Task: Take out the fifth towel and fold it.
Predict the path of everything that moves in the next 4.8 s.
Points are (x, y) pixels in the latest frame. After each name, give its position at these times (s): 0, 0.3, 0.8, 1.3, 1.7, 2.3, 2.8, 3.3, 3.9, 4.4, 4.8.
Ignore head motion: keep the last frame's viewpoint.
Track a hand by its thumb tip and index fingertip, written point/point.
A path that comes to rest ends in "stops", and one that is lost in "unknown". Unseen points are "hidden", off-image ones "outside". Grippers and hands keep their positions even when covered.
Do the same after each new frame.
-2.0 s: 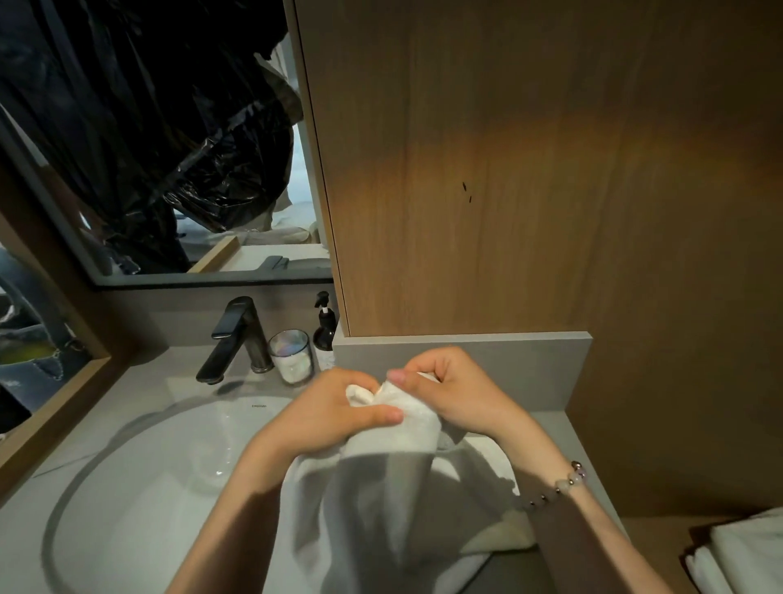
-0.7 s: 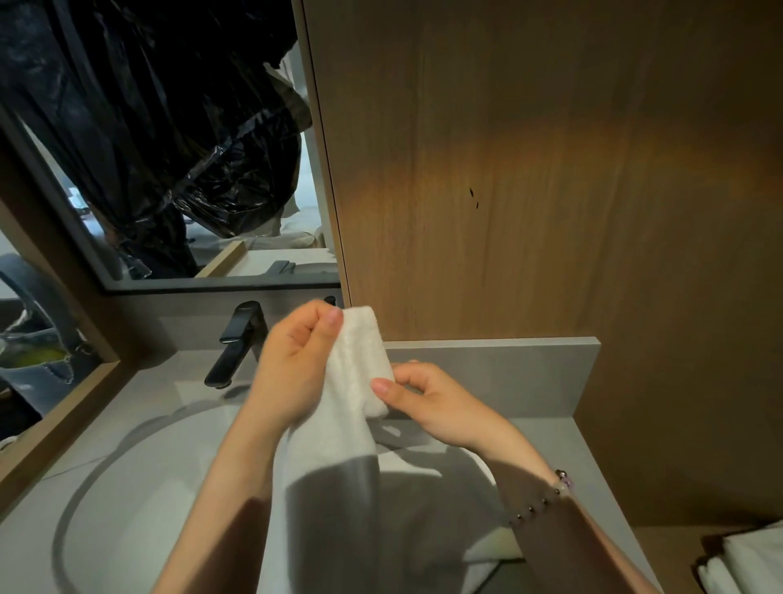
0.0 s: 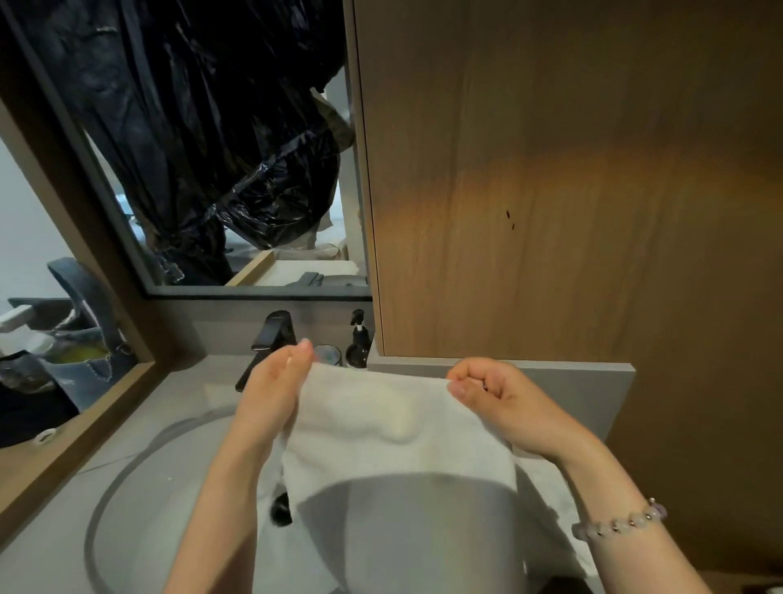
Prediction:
white towel: (404, 484) (436, 502) (435, 505) (399, 495) (440, 513) (407, 489) (437, 506) (423, 485) (404, 482) (419, 470) (427, 483)
left hand: (303, 333)/(322, 366) (449, 401)/(431, 415) (445, 412)/(427, 434) (281, 377)/(279, 395) (449, 437)/(446, 402) (350, 381)/(335, 409) (447, 458)/(439, 392) (394, 415)/(378, 422) (342, 402)/(341, 409) (353, 395)/(348, 375) (392, 379)/(395, 374)
right hand: (446, 377)/(452, 393) (420, 379)/(423, 391) (427, 390)/(430, 406) (477, 396)/(517, 430) (418, 397)/(432, 420) (474, 388)/(514, 419) (421, 394)/(436, 414) (467, 405)/(515, 426) (496, 403)/(494, 415) (493, 396)/(481, 387) (435, 398)/(439, 414)

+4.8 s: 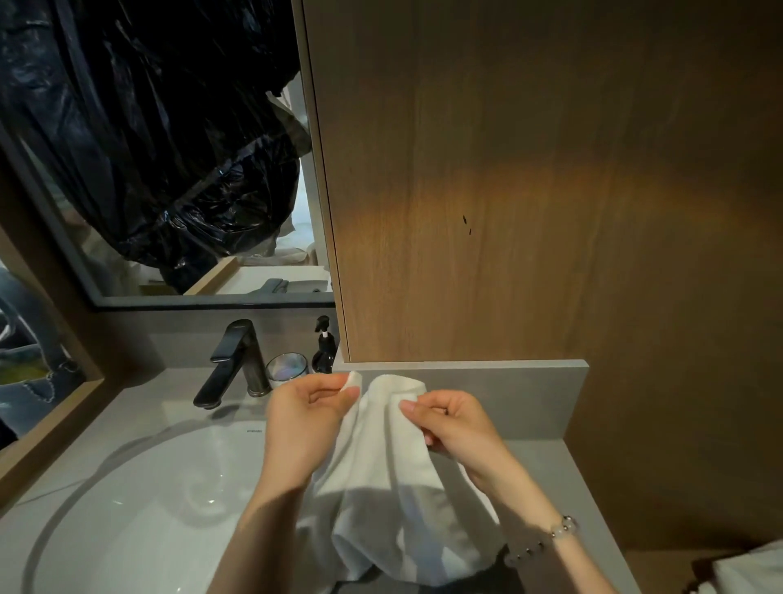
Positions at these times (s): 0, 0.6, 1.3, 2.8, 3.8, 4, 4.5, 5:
white towel: (391, 490) (414, 506) (426, 506) (413, 484) (422, 456) (424, 457) (428, 447) (448, 455)
left hand: (355, 386)/(358, 382) (384, 393)/(387, 405) (413, 428)/(438, 397) (440, 381)/(411, 397) (451, 322)/(436, 348) (464, 325)/(440, 352) (425, 370)/(388, 385) (379, 414)/(352, 418)
right hand: (398, 403)/(402, 419) (406, 400)/(395, 407) (433, 387)/(425, 394) (435, 389)/(424, 376) (461, 315)/(443, 322) (470, 309)/(456, 325) (537, 299)/(516, 312) (583, 307)/(563, 325)

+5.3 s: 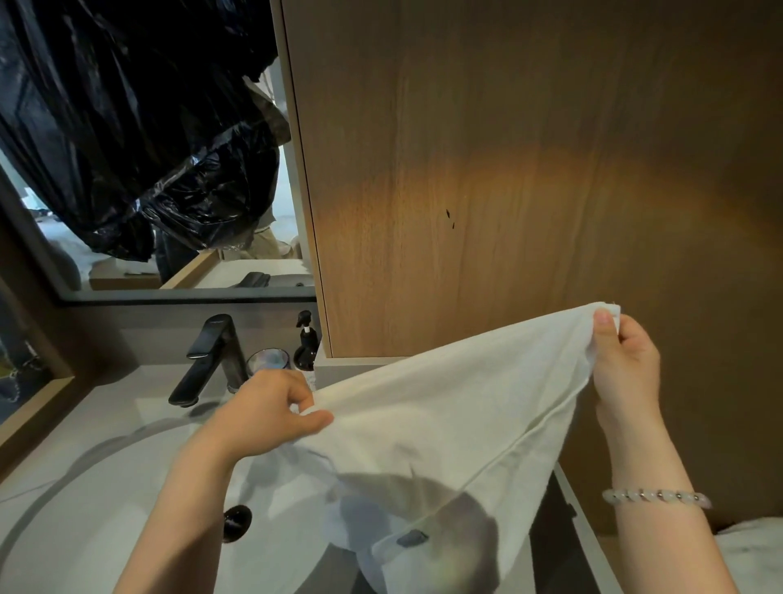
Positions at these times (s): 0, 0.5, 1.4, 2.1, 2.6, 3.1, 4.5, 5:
white towel: (447, 447) (436, 445) (456, 469) outside hidden outside (443, 536) (447, 549)
left hand: (331, 413)/(298, 429) (313, 383)/(301, 400) (301, 373)/(290, 391) (264, 530)/(250, 562) outside outside (330, 431)/(312, 427) (315, 458)/(298, 462)
right hand: (601, 306)/(582, 321) (609, 330)/(591, 340) (633, 344)/(612, 363) outside outside outside (541, 432)/(544, 440) (516, 429)/(528, 427)

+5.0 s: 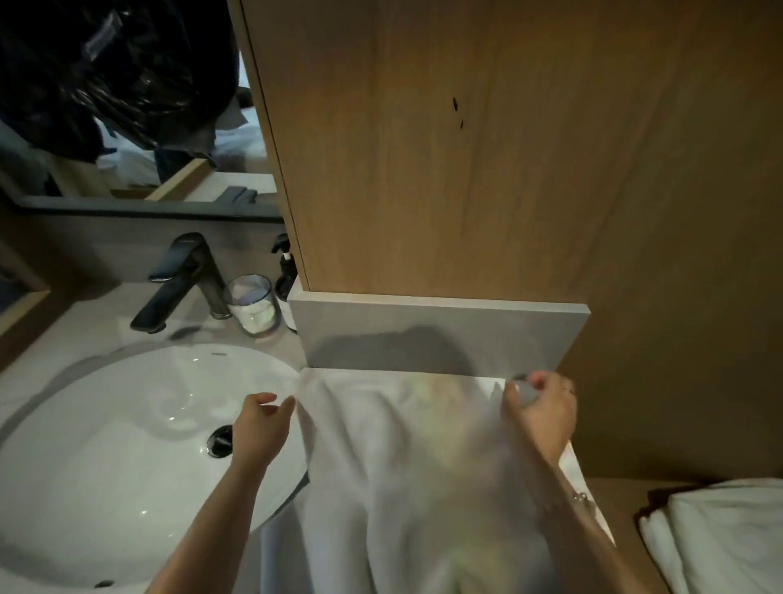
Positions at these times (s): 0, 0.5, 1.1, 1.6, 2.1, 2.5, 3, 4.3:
white towel: (422, 496) (442, 510) (416, 548) (427, 547) (426, 562) (441, 564) outside outside
left hand: (291, 395)/(275, 396) (306, 500)/(293, 520) outside outside outside outside outside outside
right hand: (513, 384)/(527, 382) (334, 427)/(324, 404) (342, 432)/(326, 406) (297, 478)/(298, 436) (286, 488)/(292, 434) (301, 544)/(306, 490) (302, 550)/(312, 486) (323, 578)/(312, 527)

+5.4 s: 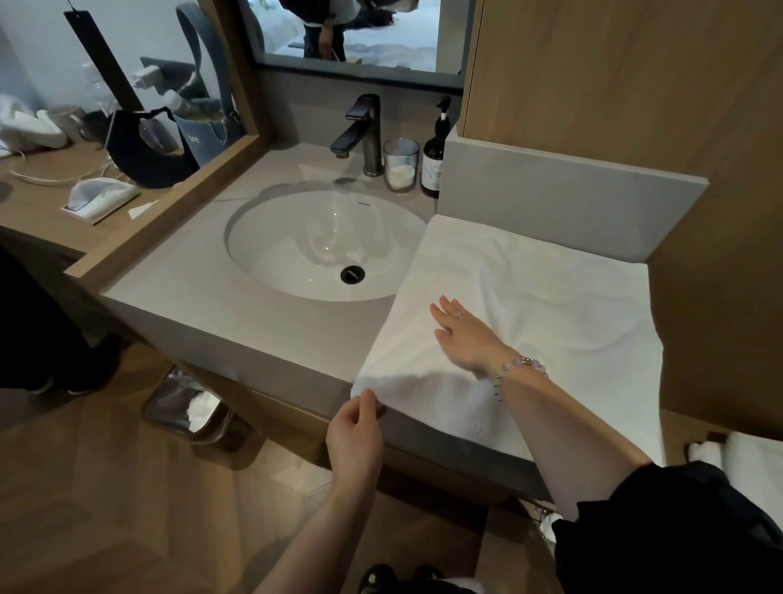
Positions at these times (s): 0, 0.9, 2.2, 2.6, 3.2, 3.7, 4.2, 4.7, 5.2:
white towel: (520, 343) (513, 341) (522, 342) (518, 337) (506, 346) (509, 333) (501, 326) (486, 321) (485, 315)
left hand: (366, 388)/(388, 394) (382, 385)/(393, 391) (423, 389)/(440, 406) (438, 381)/(433, 380) (544, 542)/(552, 450) (469, 278)/(466, 291) (451, 289)/(441, 275) (514, 372)/(516, 362) (491, 338)/(491, 335)
right hand: (440, 326)/(433, 301) (441, 326)/(433, 302) (441, 324)/(434, 301) (443, 321)/(433, 304) (637, 415)/(653, 420) (629, 370)/(609, 362) (604, 365)/(643, 349) (605, 363)/(611, 343) (616, 345)/(609, 338)

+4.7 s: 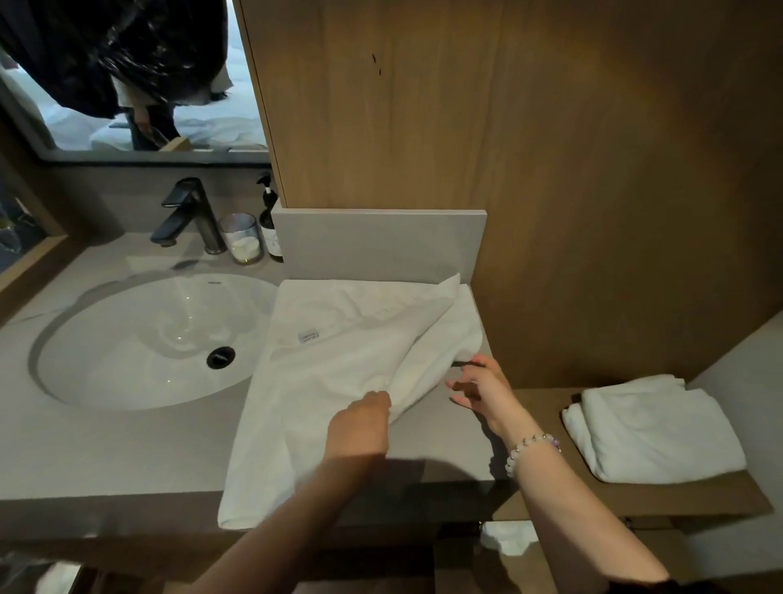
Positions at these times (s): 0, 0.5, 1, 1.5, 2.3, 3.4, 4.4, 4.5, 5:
white towel: (349, 374) (346, 368) (347, 373) (369, 383) (380, 402) (361, 403) (365, 403) (366, 403) (380, 396)
left hand: (384, 415)/(384, 404) (358, 389)/(358, 385) (354, 388)/(370, 387) (353, 390)/(362, 386) (283, 396)/(262, 393) (432, 413)/(429, 342) (444, 465)/(488, 418) (437, 468)/(476, 421) (209, 505)/(231, 540)
right hand: (457, 379)/(458, 358) (458, 361)/(452, 356) (419, 392)/(417, 385) (475, 447)/(463, 441) (498, 466)/(514, 462) (491, 429)/(482, 423) (516, 453)/(515, 449) (519, 463)/(520, 455) (522, 482)/(521, 466)

